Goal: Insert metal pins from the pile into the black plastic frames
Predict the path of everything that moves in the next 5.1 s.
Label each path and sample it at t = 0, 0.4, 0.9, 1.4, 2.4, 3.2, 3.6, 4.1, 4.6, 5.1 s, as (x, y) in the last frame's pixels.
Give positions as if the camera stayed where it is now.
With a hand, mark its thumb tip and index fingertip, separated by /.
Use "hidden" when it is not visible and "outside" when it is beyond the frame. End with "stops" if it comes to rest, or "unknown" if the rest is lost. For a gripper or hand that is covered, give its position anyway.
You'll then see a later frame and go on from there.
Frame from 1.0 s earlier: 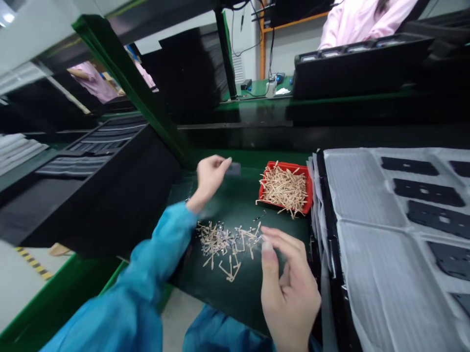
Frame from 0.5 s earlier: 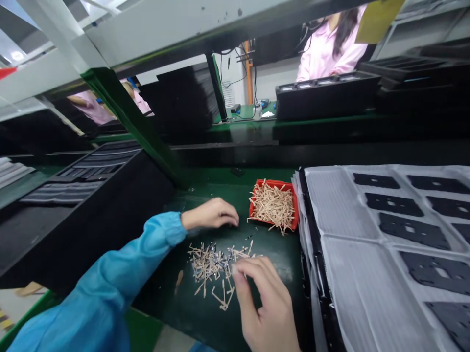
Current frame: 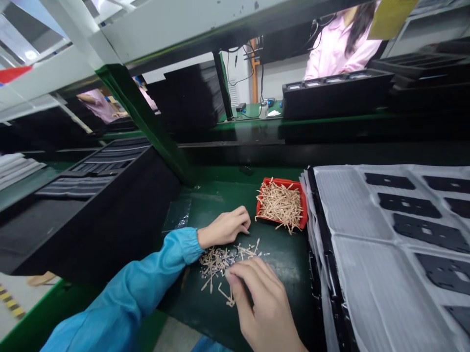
black plastic frame: (389, 181) (389, 181) (389, 181) (389, 181) (350, 176) (280, 173) (240, 295) (251, 288) (259, 278) (262, 273)
thin bent metal pin: hidden (239, 263) (240, 270) (171, 231) hidden hidden hidden hidden hidden hidden
left hand: (316, 231)/(317, 224) (301, 241)/(300, 255) (308, 260)/(308, 270) (231, 219)/(235, 227) (460, 184)/(460, 168) (341, 162)/(341, 162) (303, 280)/(309, 277) (310, 288)/(318, 285) (308, 287)/(317, 282) (310, 279)/(319, 284)
right hand: (301, 270)/(296, 277) (314, 263)/(305, 266) (314, 270)/(304, 278) (332, 253)/(333, 238) (315, 265)/(309, 272) (314, 283)/(313, 291) (320, 295)/(320, 298) (322, 291)/(321, 299) stops

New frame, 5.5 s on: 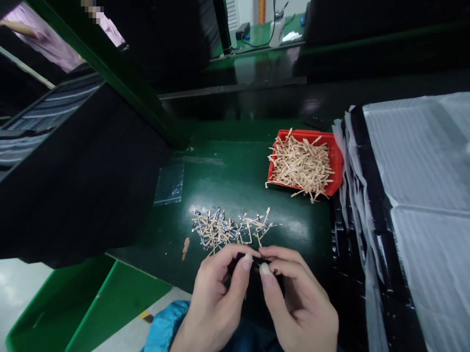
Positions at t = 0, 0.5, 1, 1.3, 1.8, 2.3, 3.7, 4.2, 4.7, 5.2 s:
black plastic frame: (254, 270) (251, 265) (255, 270) (257, 273) (261, 279) (261, 277) (256, 281) (258, 281) (260, 274) (266, 276)
left hand: (315, 253)/(324, 253) (304, 247)/(316, 252) (306, 240)/(319, 247) (312, 237)/(320, 252) (317, 245)/(320, 274) (312, 240)/(313, 265) (311, 243)/(316, 264) (308, 241)/(313, 270) (308, 249)/(323, 258) (317, 266)/(332, 265)
right hand: (331, 269)/(328, 275) (328, 264)/(326, 253) (340, 265)/(348, 250) (340, 267)/(347, 252) (340, 265)/(338, 268) (344, 267)/(339, 270) (340, 269)/(343, 263) (340, 272)/(342, 267) (342, 270)/(348, 261) (344, 265)/(344, 275)

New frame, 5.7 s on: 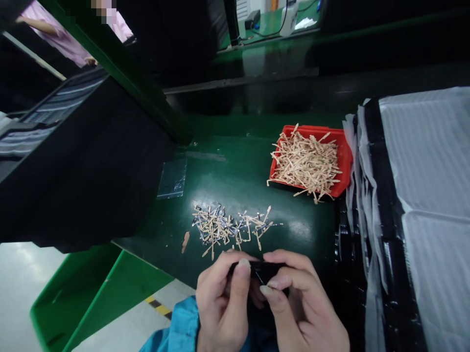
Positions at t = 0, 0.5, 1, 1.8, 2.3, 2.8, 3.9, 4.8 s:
black plastic frame: (259, 273) (254, 271) (253, 278) (247, 270) (254, 282) (269, 315) (230, 173) (245, 150)
left hand: (308, 258)/(321, 268) (305, 256)/(315, 267) (296, 246)/(304, 271) (312, 238)/(299, 259) (298, 247)/(307, 273) (329, 315)/(337, 296) (307, 157)/(309, 169) (323, 212)/(326, 201)
right hand: (332, 274)/(333, 289) (332, 271)/(332, 282) (338, 273)/(345, 261) (325, 276)/(335, 264) (329, 268)/(324, 263) (358, 318)/(360, 335) (340, 263)/(331, 257) (336, 270)/(324, 270)

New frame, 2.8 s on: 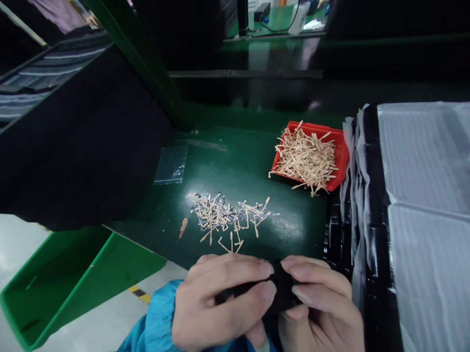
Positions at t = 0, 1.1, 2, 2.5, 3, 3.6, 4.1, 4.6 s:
black plastic frame: (273, 288) (231, 158) (248, 136) (248, 136) (248, 136) (248, 136) hidden hidden
thin bent metal pin: hidden hidden (240, 209) (195, 227) (225, 262) (252, 252) (248, 246) (154, 197)
left hand: (331, 286)/(339, 269) (313, 147)/(312, 159) (322, 202)/(325, 192) (286, 204)/(285, 212) (307, 242)/(292, 254) (315, 246)/(320, 243) (312, 244)/(321, 239) (197, 181)/(223, 166)
right hand: (358, 287)/(358, 302) (337, 247)/(330, 240) (333, 253)/(322, 252) (315, 252)/(307, 256) (302, 261)/(287, 273) (309, 248)/(298, 254) (309, 242)/(300, 245) (352, 219)/(366, 200)

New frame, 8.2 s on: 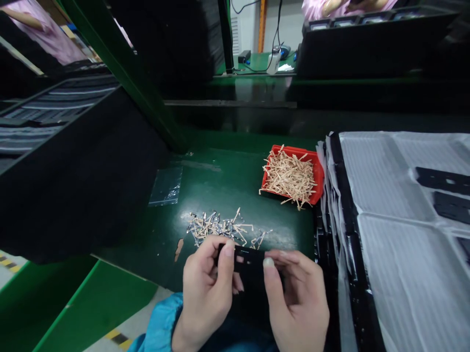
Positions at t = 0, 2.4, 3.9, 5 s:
black plastic frame: (248, 266) (287, 296) (253, 142) (253, 142)
thin bent metal pin: hidden hidden (221, 273) (223, 285)
left hand: (295, 239)/(299, 252) (336, 314)/(346, 302) (308, 284)/(289, 274) (302, 296)/(288, 283)
right hand: (333, 262)/(344, 257) (374, 330)/(356, 337) (303, 284)/(287, 305) (305, 288)/(289, 302)

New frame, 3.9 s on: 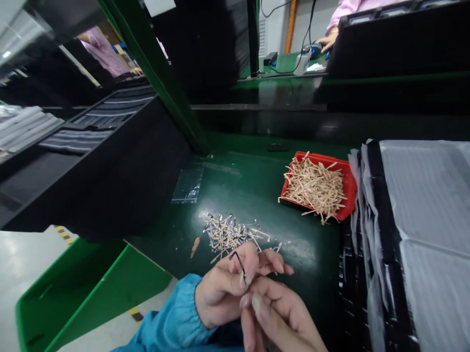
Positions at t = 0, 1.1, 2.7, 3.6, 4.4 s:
thin bent metal pin: (241, 266) (242, 278) (268, 273) (196, 211) (260, 275)
left hand: (322, 295)/(302, 279) (315, 306)/(301, 289) (307, 290)/(326, 286) (247, 202)/(253, 211) (323, 297)/(328, 235)
right hand: (316, 293)/(298, 311) (318, 297)/(301, 308) (326, 278)/(323, 281) (359, 264)/(365, 265) (344, 272)/(328, 289)

